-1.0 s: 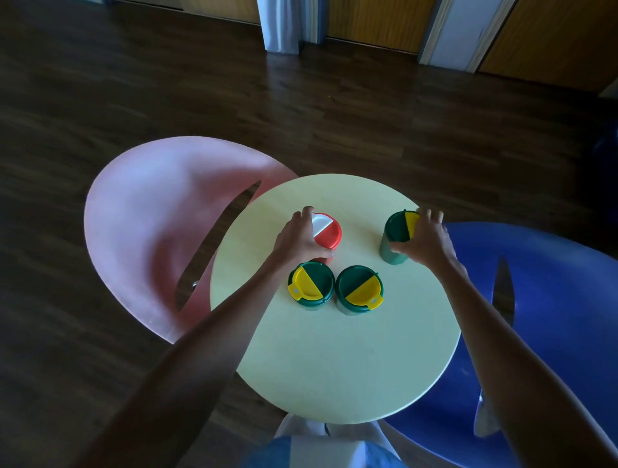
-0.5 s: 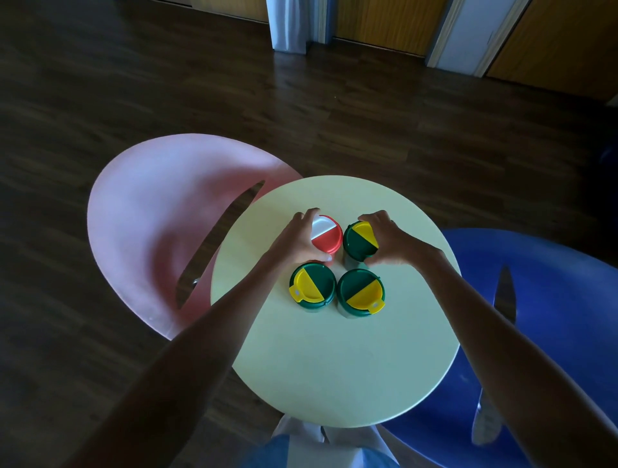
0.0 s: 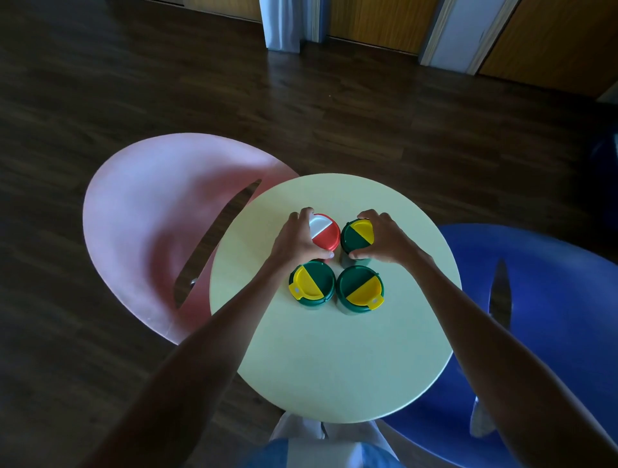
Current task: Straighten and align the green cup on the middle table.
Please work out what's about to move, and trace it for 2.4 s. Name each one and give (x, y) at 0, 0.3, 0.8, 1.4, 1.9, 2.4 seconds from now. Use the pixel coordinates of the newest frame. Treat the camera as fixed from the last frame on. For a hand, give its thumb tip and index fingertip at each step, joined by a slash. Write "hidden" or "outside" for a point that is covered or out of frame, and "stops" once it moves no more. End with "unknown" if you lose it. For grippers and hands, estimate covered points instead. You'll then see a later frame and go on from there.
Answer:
left hand: (333, 255)/(312, 213) (332, 260)/(310, 218) (333, 259)/(310, 215) (319, 248)/(295, 222) (320, 308)/(300, 269) (318, 308)/(300, 269)
right hand: (350, 254)/(360, 215) (347, 260)/(359, 221) (347, 259)/(363, 219) (367, 248)/(393, 230) (348, 315)/(373, 278) (347, 314)/(373, 277)

